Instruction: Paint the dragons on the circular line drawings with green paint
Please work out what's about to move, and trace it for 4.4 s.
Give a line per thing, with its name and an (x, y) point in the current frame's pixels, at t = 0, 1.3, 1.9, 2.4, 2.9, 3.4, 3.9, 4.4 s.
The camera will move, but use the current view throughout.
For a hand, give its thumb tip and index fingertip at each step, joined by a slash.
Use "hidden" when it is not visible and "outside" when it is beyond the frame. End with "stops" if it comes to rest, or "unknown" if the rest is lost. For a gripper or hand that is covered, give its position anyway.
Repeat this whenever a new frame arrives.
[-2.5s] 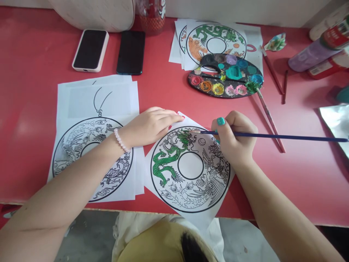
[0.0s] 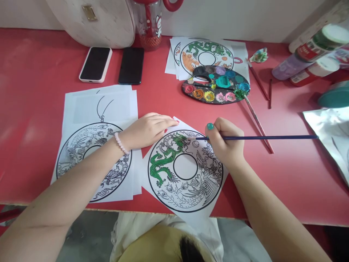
dark blue paintbrush: (254, 138) (258, 135) (252, 138) (251, 140) (245, 139) (239, 143) stops
right hand: (208, 126)/(219, 140) (206, 128)/(222, 141) (206, 131)/(222, 142) (209, 133)/(225, 144) (210, 133)/(225, 143) (208, 135)/(223, 145) stops

